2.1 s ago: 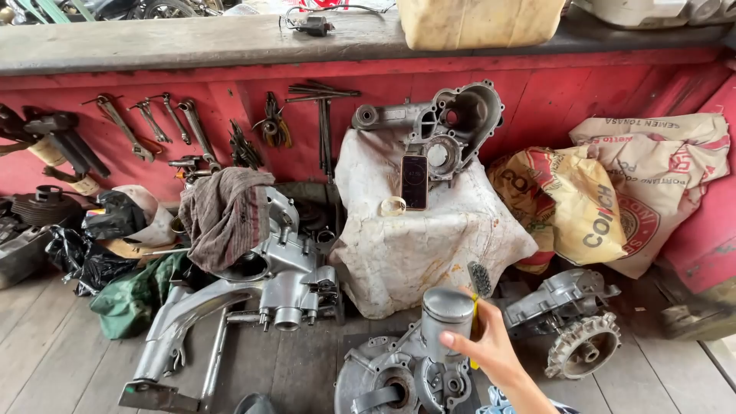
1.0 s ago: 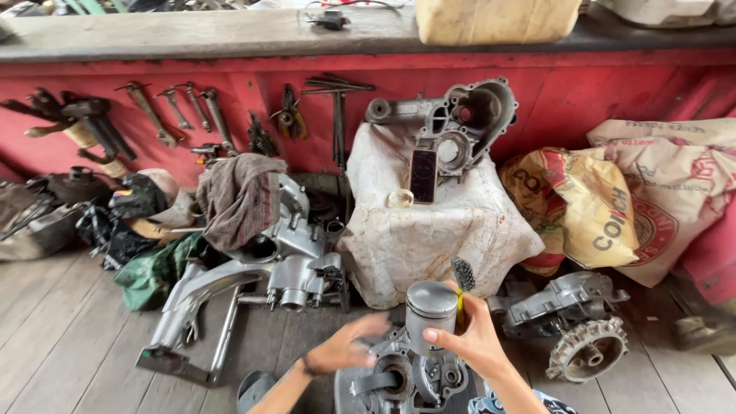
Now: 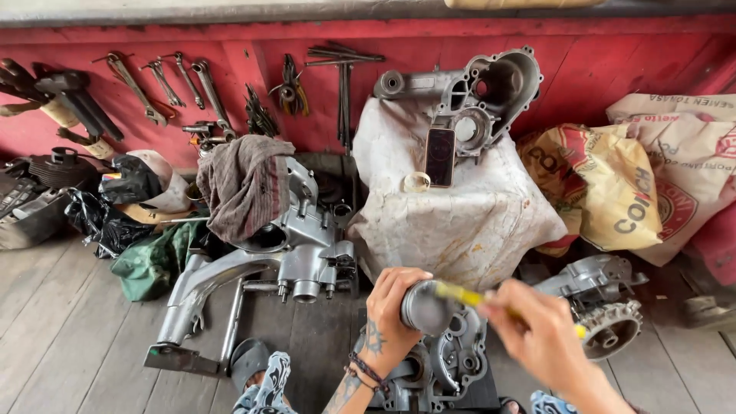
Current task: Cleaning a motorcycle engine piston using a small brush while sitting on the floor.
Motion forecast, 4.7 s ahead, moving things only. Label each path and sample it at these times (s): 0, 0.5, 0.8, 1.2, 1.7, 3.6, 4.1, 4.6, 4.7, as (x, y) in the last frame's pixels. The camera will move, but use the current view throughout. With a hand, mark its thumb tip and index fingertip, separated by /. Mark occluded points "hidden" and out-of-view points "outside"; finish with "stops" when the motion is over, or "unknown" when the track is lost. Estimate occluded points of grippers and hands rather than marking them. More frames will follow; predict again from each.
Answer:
silver metal piston: (425, 307) (432, 314) (428, 306) (424, 305) (435, 317) (411, 274) (419, 310) (448, 339) (449, 347)
small yellow-handled brush: (497, 305) (514, 321) (505, 324) (490, 344) (501, 326) hidden (460, 387) (535, 323) (537, 326)
left hand: (433, 312)/(428, 277) (441, 318)/(437, 284) (449, 322)/(435, 277) (450, 326)/(431, 278) (446, 326)/(441, 289) (434, 291)/(415, 248) (443, 344)/(433, 287) (414, 309)/(463, 308) (423, 308)/(464, 303)
right hand: (479, 318)/(486, 325) (497, 333)/(504, 333) (491, 326)/(499, 329) (483, 340)/(487, 339) (488, 334)/(497, 334) unknown

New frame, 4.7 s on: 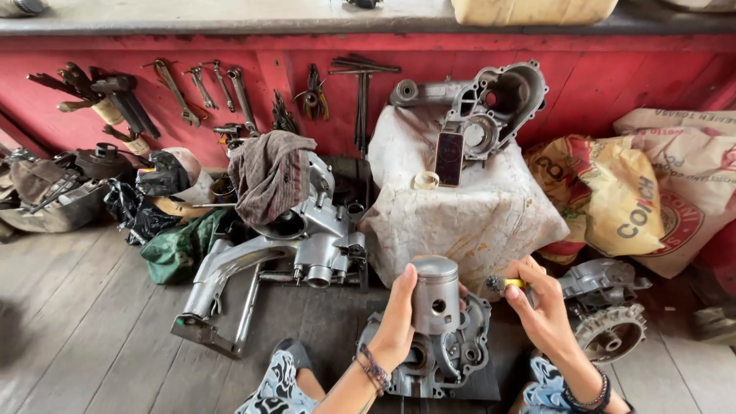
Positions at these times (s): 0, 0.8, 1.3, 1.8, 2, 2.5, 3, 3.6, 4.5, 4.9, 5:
silver metal piston: (435, 296) (463, 265) (462, 262) (459, 263) (458, 259) (455, 265) (457, 259) (452, 255) (451, 257) (456, 262) (454, 262)
small yellow-handled brush: (513, 283) (523, 271) (514, 266) (536, 262) (536, 261) (520, 265) (512, 274) (515, 271) (532, 271) (520, 285) (530, 276)
left hand: (412, 260)/(451, 263) (463, 260)/(467, 236) (446, 248)/(462, 234) (457, 262)/(459, 242) (459, 262)/(457, 241) (451, 254)/(458, 237) (455, 253)/(458, 234) (440, 246)/(451, 229) (436, 249)/(446, 231) (436, 250)/(452, 236) (432, 249)/(452, 236)
right hand: (504, 288)/(506, 290) (482, 284)/(505, 268) (468, 287)/(501, 273) (480, 284)/(511, 271) (481, 280)/(513, 268) (471, 281)/(501, 270) (459, 296)/(492, 282) (467, 294)/(499, 280) (471, 289)/(504, 282) (466, 305)/(499, 293) (476, 298)/(509, 287)

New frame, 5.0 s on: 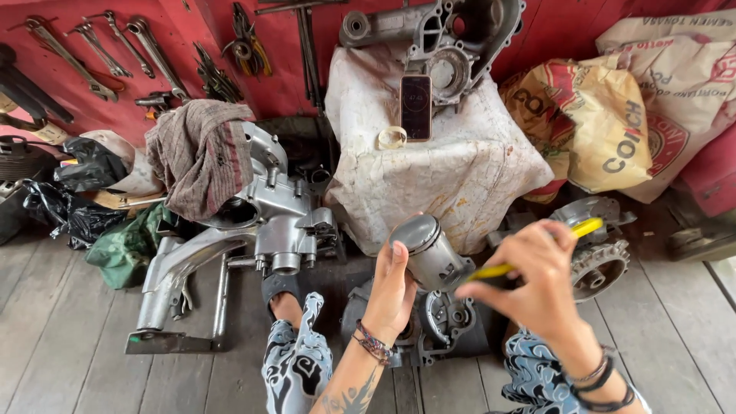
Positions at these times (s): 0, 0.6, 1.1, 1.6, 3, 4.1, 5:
silver metal piston: (427, 253) (433, 264) (436, 267) (433, 265) (428, 256) (418, 255) (415, 266)
small yellow-handled brush: (515, 262) (516, 257) (514, 258) (509, 273) (506, 262) (510, 265) (527, 251)
left hand: (399, 244)/(422, 219) (388, 243)/(434, 221) (390, 246)/(439, 225) (395, 254)/(437, 227) (392, 247)/(425, 218) (406, 260)/(414, 227) (395, 255)/(422, 237)
right hand: (456, 294)/(492, 277) (467, 295)/(495, 267) (475, 292)/(496, 267) (471, 312)/(496, 284) (460, 298)/(489, 274) (443, 298)/(477, 282) (465, 263)/(498, 253)

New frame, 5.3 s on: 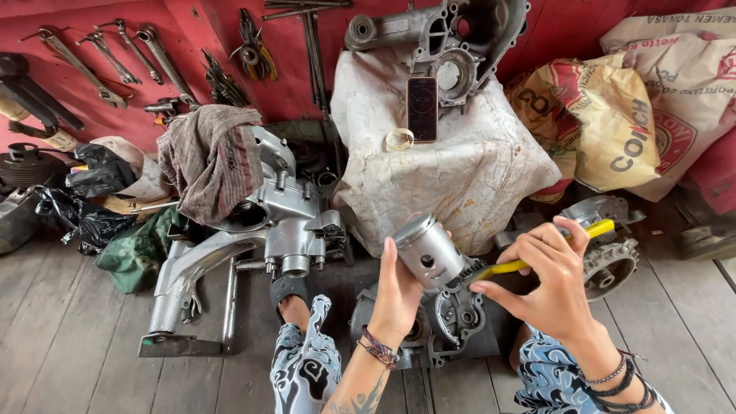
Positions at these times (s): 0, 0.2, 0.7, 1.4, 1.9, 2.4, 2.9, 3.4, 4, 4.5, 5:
silver metal piston: (428, 252) (430, 251) (429, 250) (424, 246) (426, 247) (429, 250) (434, 256) (436, 258) (441, 256) (440, 258) (446, 265)
small yellow-handled brush: (526, 261) (523, 264) (529, 258) (529, 260) (526, 261) (502, 275) (529, 262) (539, 259) (525, 265) (530, 266) (520, 272)
left hand: (395, 244)/(420, 215) (412, 245)/(417, 212) (431, 253)/(418, 217) (421, 250)/(407, 218) (420, 250)/(411, 219) (414, 249)/(411, 220) (411, 253)/(421, 221) (416, 256)/(427, 222) (434, 258)/(431, 224) (438, 261)/(433, 224) (448, 264)/(442, 231)
right hand: (473, 282)/(504, 268) (472, 289)/(504, 275) (459, 293)/(492, 278) (452, 283)/(488, 276) (455, 285)/(490, 276) (435, 306)/(471, 288) (461, 298)/(498, 280) (468, 293)/(505, 279) (456, 298)/(492, 279) (463, 293)/(501, 277) (459, 301)/(496, 280)

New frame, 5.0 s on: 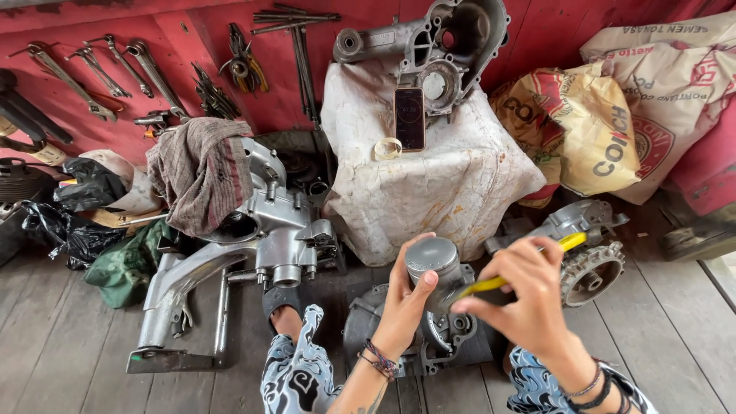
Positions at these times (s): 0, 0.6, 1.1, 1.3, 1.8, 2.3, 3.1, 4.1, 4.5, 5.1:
silver metal piston: (437, 271) (434, 267) (476, 289) (468, 288) (457, 274) (456, 275) (452, 273) (436, 265) (443, 273) (438, 269)
small yellow-handled brush: (508, 277) (490, 272) (520, 260) (522, 256) (515, 257) (522, 252) (531, 267) (506, 259) (497, 250) (498, 251)
left hand: (438, 271)/(432, 238) (412, 261)/(426, 233) (457, 305)/(463, 277) (455, 304)/(459, 277) (453, 301)/(445, 256) (458, 302)/(451, 258) (456, 297)/(451, 257) (433, 287)/(430, 247) (461, 308)/(446, 251) (457, 296)/(433, 245)
right hand: (450, 306)/(486, 285) (442, 314)/(468, 253) (493, 278)/(477, 245) (497, 277)/(484, 235) (494, 262)/(481, 242) (495, 251)/(488, 245) (492, 256)/(490, 254) (521, 260)/(482, 223) (502, 260)/(488, 226) (483, 255)/(501, 215)

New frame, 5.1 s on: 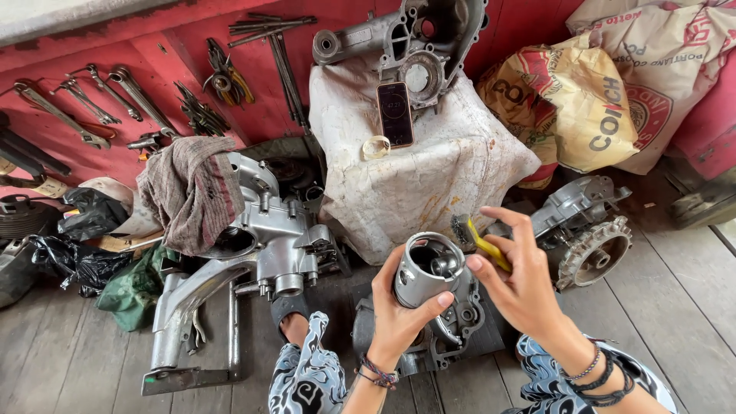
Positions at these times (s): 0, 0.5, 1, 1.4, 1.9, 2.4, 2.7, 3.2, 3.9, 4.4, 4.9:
silver metal piston: (429, 270) (417, 263) (424, 269) (424, 269) (418, 270) (422, 284) (424, 291) (428, 290) (415, 282) stops
small yellow-handled brush: (488, 247) (516, 249) (497, 254) (504, 258) (490, 264) (490, 271) (493, 266) (512, 253) (494, 263) (494, 266) (497, 272)
left hand: (449, 297)/(422, 246) (444, 292)/(406, 234) (448, 302)/(418, 238) (447, 306)/(419, 240) (419, 297)/(404, 254) (404, 292)/(417, 263) (413, 296)/(438, 262) (412, 291)/(416, 256) (413, 289)/(419, 249) (409, 286)/(418, 255) (420, 292)/(422, 254)
right hand: (472, 253)/(488, 210) (504, 249)/(505, 237) (487, 263)/(482, 258) (488, 268)/(485, 264) (479, 274)/(476, 271) (473, 282)/(472, 279) (478, 273)/(476, 267) (499, 265)/(497, 255) (464, 289)/(475, 278) (462, 296)/(476, 287) (462, 297)/(475, 289)

